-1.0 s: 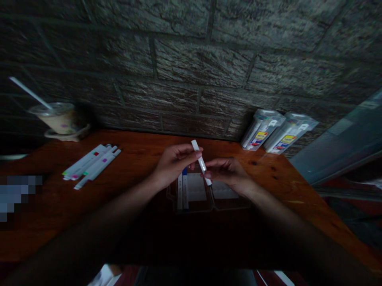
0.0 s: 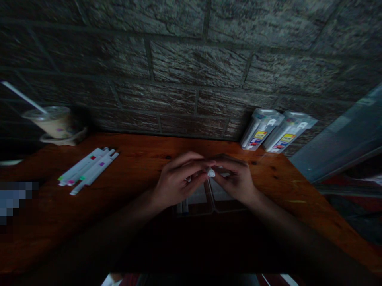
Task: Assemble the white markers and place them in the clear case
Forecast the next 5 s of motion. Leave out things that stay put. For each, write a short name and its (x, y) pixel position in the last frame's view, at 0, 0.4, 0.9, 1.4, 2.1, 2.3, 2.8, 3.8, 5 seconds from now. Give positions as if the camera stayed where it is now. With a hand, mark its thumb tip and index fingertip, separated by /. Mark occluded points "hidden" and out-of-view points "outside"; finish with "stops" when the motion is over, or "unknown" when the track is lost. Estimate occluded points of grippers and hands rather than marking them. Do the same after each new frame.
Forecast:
white marker with dark blue end: (211, 172) (195, 162) (193, 162) (193, 163) (207, 178) (204, 181) (190, 180) (191, 185) hidden
left hand: (208, 176)/(215, 168) (200, 152)/(198, 154) (194, 151)/(193, 153) (194, 152)/(192, 154) (215, 173)/(204, 149) (210, 171)/(208, 160) (194, 224)/(196, 212) (191, 218)/(197, 211) (237, 146)/(239, 150)
right hand: (207, 172)/(202, 165) (206, 173)/(203, 178) (206, 177)/(200, 178) (205, 176)/(201, 179) (207, 165)/(206, 155) (205, 167)/(204, 157) (187, 173)/(188, 165) (189, 175)/(186, 175) unknown

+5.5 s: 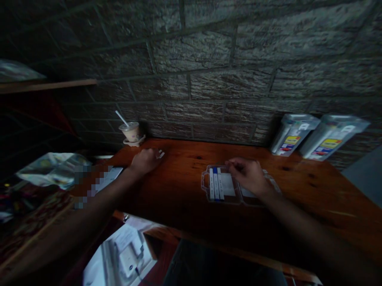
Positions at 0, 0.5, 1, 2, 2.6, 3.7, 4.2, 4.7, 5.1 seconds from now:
white marker with thin dark band: (157, 158) (186, 156) (225, 154) (228, 154) (228, 157) (235, 156) stops
right hand: (227, 163)/(225, 167) (231, 163)/(228, 166) (226, 167)/(224, 155) (238, 156)/(236, 153) (236, 157)/(235, 156) (243, 152)/(244, 155) stops

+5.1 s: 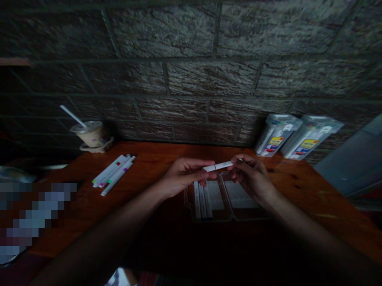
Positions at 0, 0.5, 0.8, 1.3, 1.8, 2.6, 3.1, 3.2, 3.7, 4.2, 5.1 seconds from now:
white marker with thin dark band: (222, 165) (223, 165) (223, 165) (223, 162) (223, 163) (221, 164) (219, 166) (219, 167) (219, 175) (216, 176) (213, 172)
left hand: (212, 175)/(216, 163) (209, 172)/(216, 161) (206, 166)/(215, 162) (211, 171)/(214, 160) (206, 161)/(212, 162) (207, 163)/(208, 163) (210, 169)/(207, 166) (210, 169)/(207, 168) (215, 178)/(212, 176) (215, 181)/(218, 178) (210, 168)/(209, 170)
right hand: (232, 160)/(232, 161) (232, 159)/(233, 161) (233, 158)/(233, 161) (233, 157)/(234, 158) (233, 158)/(234, 159) (229, 161)/(230, 162) (225, 165)/(228, 165) (225, 166)/(227, 166) (216, 180)/(216, 177) (215, 181)/(214, 180) (218, 175)/(218, 173)

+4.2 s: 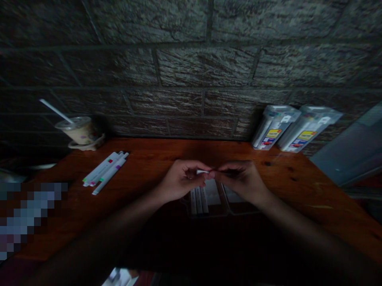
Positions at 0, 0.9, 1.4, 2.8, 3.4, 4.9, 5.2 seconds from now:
white marker with thin dark band: (212, 172) (208, 167) (205, 159) (212, 153) (215, 154) (213, 169) (211, 163)
left hand: (210, 177)/(213, 173) (205, 163)/(204, 165) (197, 153)/(195, 155) (194, 151)/(202, 147) (196, 153)/(203, 149) (209, 172)/(209, 168) (205, 164)/(204, 159)
right hand: (210, 176)/(209, 176) (214, 170)/(213, 168) (220, 164)/(216, 160) (230, 150)/(227, 150) (231, 151)/(230, 153) (213, 174)/(212, 171) (215, 168)/(215, 164)

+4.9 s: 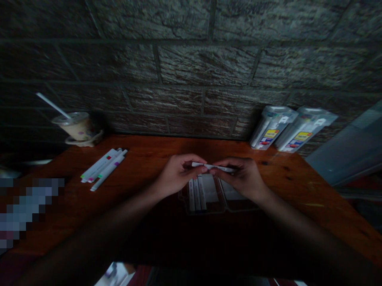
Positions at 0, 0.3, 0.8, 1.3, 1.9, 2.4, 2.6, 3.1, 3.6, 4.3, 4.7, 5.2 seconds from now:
white marker with thin dark band: (212, 167) (210, 161) (206, 153) (207, 151) (213, 150) (216, 151) (216, 151) (214, 156) (214, 163) (213, 170) (211, 169) (210, 168)
left hand: (208, 169)/(208, 166) (204, 161)/(203, 157) (197, 152)/(196, 148) (194, 149)/(196, 146) (194, 150)/(203, 146) (199, 155)/(206, 145) (199, 153)/(206, 148) (201, 156)/(203, 152) (205, 165)/(204, 161) (209, 173)/(210, 172) (210, 172)/(208, 170) (210, 171)/(211, 168)
right hand: (212, 172)/(211, 169) (214, 166)/(214, 162) (221, 158)/(218, 153) (226, 153)/(219, 154) (232, 146)/(230, 149) (232, 147)/(231, 148) (235, 146)/(233, 147) (224, 154)/(223, 156) (215, 166)/(215, 163) (210, 176)/(210, 173) (211, 174)/(212, 170) (211, 173)/(211, 169)

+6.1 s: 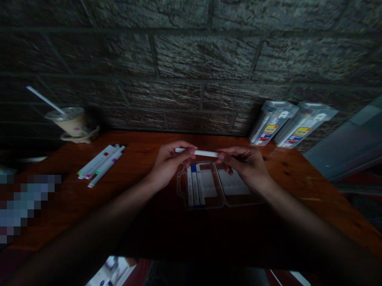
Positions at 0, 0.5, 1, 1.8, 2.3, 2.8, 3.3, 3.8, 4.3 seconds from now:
white marker with thin dark band: (201, 153) (201, 151) (203, 149) (210, 147) (209, 147) (209, 154) (209, 157) (211, 164) (211, 163)
left hand: (197, 151)/(197, 149) (196, 150)/(195, 148) (194, 147)/(197, 147) (192, 146)/(200, 141) (195, 147)/(198, 145) (201, 154)/(201, 152) (203, 159)/(202, 156) (208, 168)/(205, 166) (208, 167)/(209, 164)
right hand: (218, 156)/(216, 153) (222, 154)/(216, 151) (222, 151)/(218, 148) (228, 145)/(226, 146) (227, 146)/(227, 147) (219, 155)/(218, 156) (215, 161)/(217, 160) (210, 168)/(213, 168) (210, 168)/(214, 167)

